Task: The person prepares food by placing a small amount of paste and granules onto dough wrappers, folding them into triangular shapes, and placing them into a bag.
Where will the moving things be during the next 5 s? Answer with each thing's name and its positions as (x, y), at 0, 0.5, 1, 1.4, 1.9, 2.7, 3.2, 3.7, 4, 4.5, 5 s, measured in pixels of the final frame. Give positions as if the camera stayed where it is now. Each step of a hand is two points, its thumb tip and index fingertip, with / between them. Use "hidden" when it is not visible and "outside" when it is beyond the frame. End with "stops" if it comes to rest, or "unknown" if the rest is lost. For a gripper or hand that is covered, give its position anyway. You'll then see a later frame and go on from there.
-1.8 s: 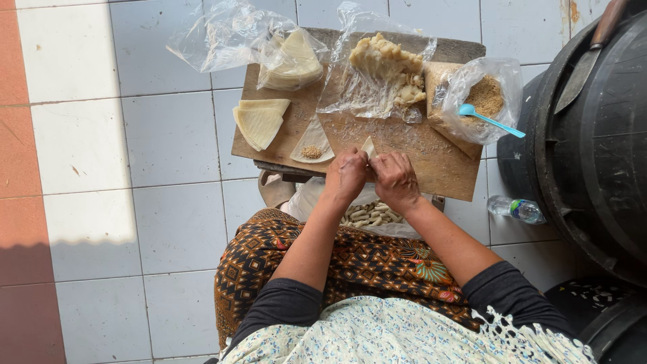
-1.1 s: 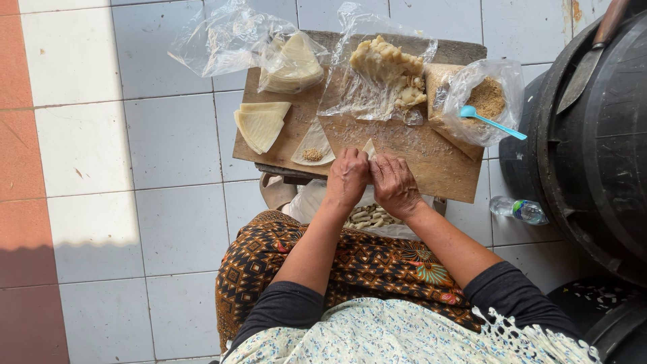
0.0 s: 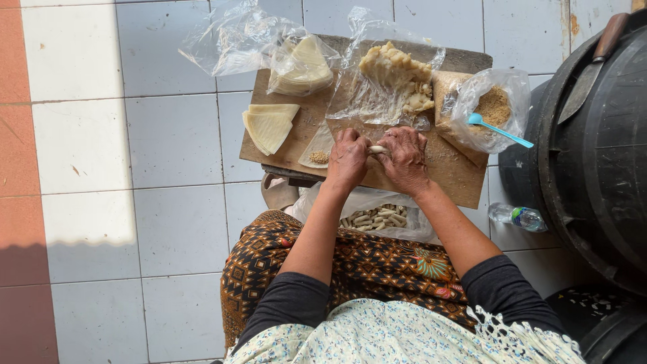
filled dough wrapper: (378, 150) (360, 162) hidden hidden hidden hidden hidden hidden hidden hidden hidden
filled dough wrapper: (318, 151) (318, 151) (318, 147) (313, 146) (320, 143) (320, 141) (322, 137) (320, 137) (318, 134) (315, 131) (314, 132)
left hand: (367, 151)/(369, 144) (313, 154)/(305, 150) (324, 143)/(324, 141) (319, 149)/(318, 137) (327, 156)/(331, 149) (324, 151)/(326, 147) (323, 146)/(329, 144) (325, 147)/(328, 146) (328, 144)/(328, 143) (332, 144)/(326, 126) (326, 136)/(323, 115)
right hand: (374, 156)/(381, 143) (358, 163)/(365, 158) (341, 155)/(343, 152) (337, 161)/(335, 155) (341, 151)/(341, 146) (337, 155)/(337, 148) (339, 145)/(339, 142) (337, 151)/(337, 143) (340, 160)/(336, 141) (335, 154)/(335, 130) (334, 136)/(333, 117)

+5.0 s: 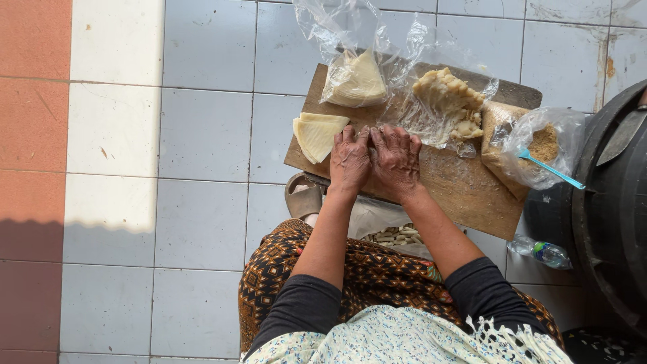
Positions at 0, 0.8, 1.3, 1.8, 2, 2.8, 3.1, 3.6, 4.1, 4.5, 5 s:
filled dough wrapper: (370, 145) (376, 173) hidden hidden hidden hidden hidden hidden hidden hidden hidden
triangular dough wrapper: hidden hidden hidden hidden hidden (372, 153) (355, 162) stops
triangular dough wrapper: hidden hidden hidden (387, 131) (375, 165) (394, 168) stops
triangular dough wrapper: hidden hidden hidden hidden hidden hidden (443, 158) (480, 171) (486, 186) (481, 200) (453, 199)
left hand: (365, 147)/(365, 126) (312, 130)/(310, 120) (280, 123)/(282, 118) (299, 128)/(302, 124) (334, 142)/(331, 136) (378, 174)/(370, 167) (384, 185)/(381, 179) (402, 190)/(397, 186) (420, 195)/(418, 191) (416, 195)/(413, 189) (389, 190)/(379, 177)
right hand: (372, 149)/(375, 130) (376, 176)/(376, 168) (333, 135)/(337, 124) (394, 135)/(391, 125) (384, 175)/(380, 163) (411, 181)/(409, 171) (447, 177)/(446, 165) (483, 175)/(485, 164) (484, 196)/(484, 187) (472, 219)/(472, 205) (463, 142)/(459, 128)

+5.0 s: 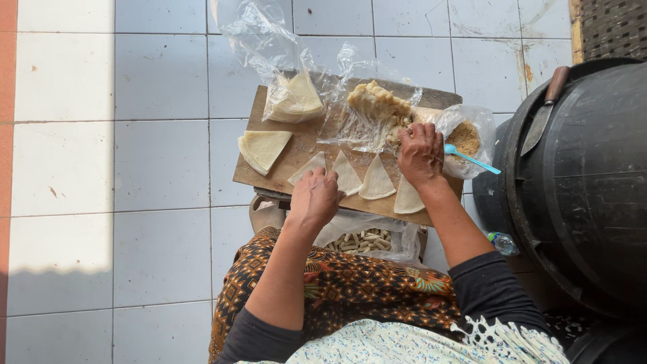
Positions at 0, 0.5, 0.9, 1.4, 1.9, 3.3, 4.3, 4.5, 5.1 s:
left hand: (343, 193)/(333, 182) (342, 191)/(332, 180) (332, 190)/(330, 185) (342, 197)/(339, 190) (344, 198)/(341, 192) (334, 191)/(330, 184) (365, 196)/(367, 188) (371, 203)/(371, 196) (368, 203)/(368, 197)
right hand: (406, 144)/(401, 132) (384, 132)/(384, 116) (385, 152)/(367, 145) (356, 167)/(347, 143) (359, 171)/(342, 155) (343, 169)/(337, 146) (409, 161)/(392, 150) (402, 171)/(382, 157) (393, 179)/(388, 155)

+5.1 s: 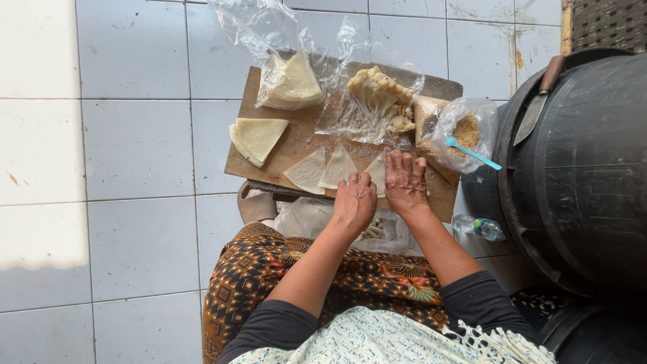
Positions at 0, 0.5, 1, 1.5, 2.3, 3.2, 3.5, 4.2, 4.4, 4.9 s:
blue plastic spoon: (471, 153) (471, 153) (471, 153) (471, 153) (483, 144) (489, 154) (486, 166) (451, 209) (446, 209) (450, 203)
left hand: (368, 199)/(368, 193) (366, 198)/(366, 193) (383, 211)/(386, 202) (387, 207)/(388, 200) (379, 210)/(377, 202) (297, 275)/(271, 257) (292, 269)/(269, 256) (294, 271)/(270, 262) stops
right hand: (394, 174)/(390, 149) (398, 178)/(384, 175) (408, 188)/(396, 163) (409, 181)/(399, 161) (475, 153)/(472, 144) (475, 152)/(474, 143) (474, 163)/(469, 155) (452, 190)/(448, 181) stops

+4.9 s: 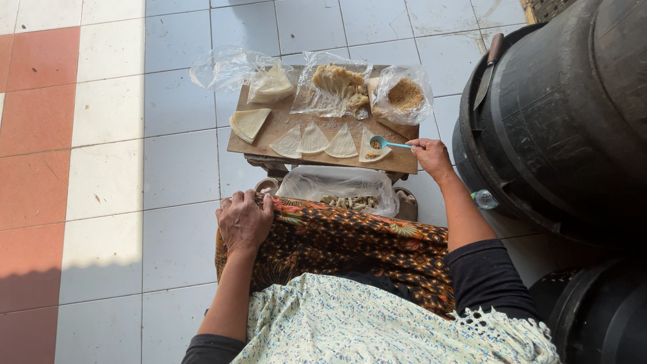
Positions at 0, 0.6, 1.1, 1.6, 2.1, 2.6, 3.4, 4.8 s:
blue plastic spoon: (391, 145) (352, 146) (420, 100) (417, 106) (382, 121) (335, 136) (334, 136) (304, 143)
left hand: (267, 197)/(252, 197) (263, 197)/(247, 199) (260, 197)/(247, 198) (257, 196)/(243, 199) (256, 198)/(241, 200) (251, 199)/(238, 203) stops
right hand: (412, 148)/(408, 144) (372, 152)/(366, 145) (433, 112)/(433, 103) (437, 112)/(431, 109) (402, 129)/(397, 125) (354, 139)/(350, 135) (354, 139)/(349, 133) (324, 147)/(320, 141)

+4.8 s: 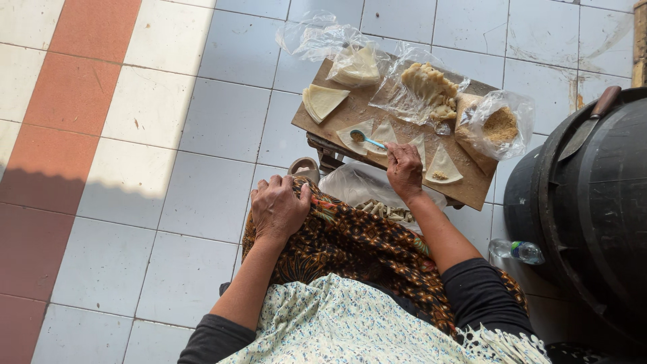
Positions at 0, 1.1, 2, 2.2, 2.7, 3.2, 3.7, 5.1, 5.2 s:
blue plastic spoon: (370, 141) (394, 139) (432, 154) (435, 159) (453, 174) (464, 167) (487, 139) (480, 140) (480, 140)
triangular dough wrapper: (442, 169) (442, 169) (442, 169) (442, 169) (442, 169) (442, 169) (442, 169) (435, 149) (435, 149)
left hand: (305, 187)/(287, 184) (306, 188)/(288, 185) (314, 187)/(296, 185) (319, 187)/(300, 182) (328, 187)/(309, 184) (330, 184)/(311, 181) (411, 189)/(404, 182) (416, 173)/(418, 162) (418, 175)/(422, 170)
right hand: (390, 151)/(388, 144) (416, 149)/(413, 142) (454, 165)/(451, 158) (459, 169)/(456, 162) (476, 183)/(471, 176) (486, 177)/(484, 169) (497, 161)/(503, 145) (429, 187)/(426, 175) (431, 186)/(426, 174)

